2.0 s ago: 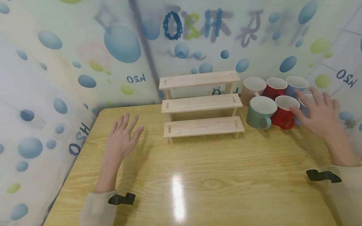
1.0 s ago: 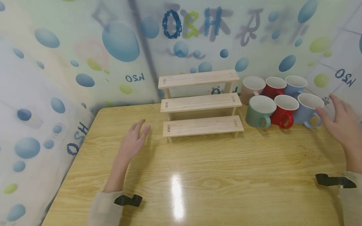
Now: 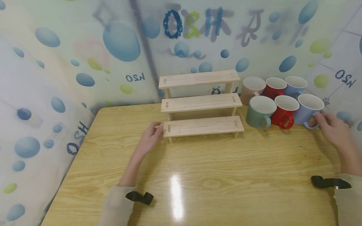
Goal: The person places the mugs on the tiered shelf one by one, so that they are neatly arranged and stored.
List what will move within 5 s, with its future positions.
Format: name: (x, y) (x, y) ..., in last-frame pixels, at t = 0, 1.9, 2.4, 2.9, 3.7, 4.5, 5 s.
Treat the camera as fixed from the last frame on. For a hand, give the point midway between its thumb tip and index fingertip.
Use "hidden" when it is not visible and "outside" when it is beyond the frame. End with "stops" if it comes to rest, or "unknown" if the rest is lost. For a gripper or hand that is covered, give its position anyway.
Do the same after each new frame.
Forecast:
light blue mug: (308, 110) hidden hidden (318, 76) (272, 66) (217, 68) (199, 69)

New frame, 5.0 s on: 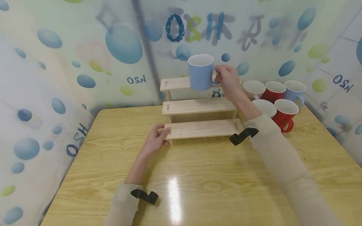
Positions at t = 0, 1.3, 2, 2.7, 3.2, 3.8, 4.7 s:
light blue mug: (201, 72) (178, 70) stops
right hand: (216, 72) (189, 63) (188, 61) (213, 57) (232, 58) (260, 64) (300, 84)

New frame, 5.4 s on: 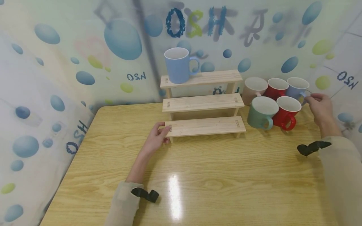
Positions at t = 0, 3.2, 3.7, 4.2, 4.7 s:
light blue mug: (296, 89) (257, 60) (235, 64) (224, 65) (222, 63)
right hand: (305, 95) (271, 61) (248, 65) (237, 65) (233, 62)

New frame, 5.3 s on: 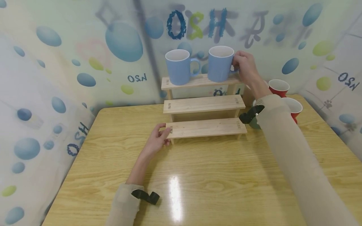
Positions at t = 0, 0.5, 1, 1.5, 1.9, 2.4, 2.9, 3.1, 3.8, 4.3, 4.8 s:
right hand: (232, 62) (232, 58) (248, 57) (263, 63) (279, 69) (292, 84) (301, 101) (304, 105) (292, 120) (283, 122) (295, 122)

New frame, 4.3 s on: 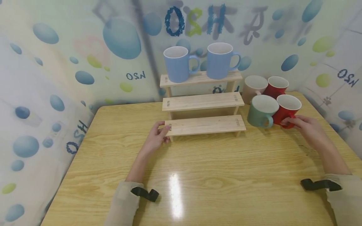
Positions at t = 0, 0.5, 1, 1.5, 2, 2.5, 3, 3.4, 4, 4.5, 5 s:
red mug: (287, 109) (289, 110) (298, 110) (313, 97) (295, 93) (259, 99) (225, 99) (207, 99) (194, 96) (185, 94) (182, 93)
right hand: (282, 120) (294, 119) (313, 114) (330, 103) (313, 98) (279, 104) (244, 101) (225, 99) (211, 94) (201, 91) (195, 89)

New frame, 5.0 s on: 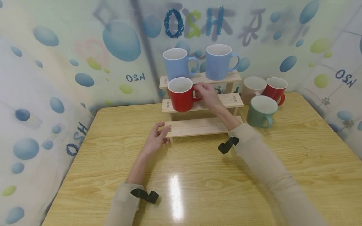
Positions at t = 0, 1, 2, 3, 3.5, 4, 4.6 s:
right hand: (195, 90) (202, 86) (243, 83) (287, 86) (285, 93) (274, 95) (283, 95)

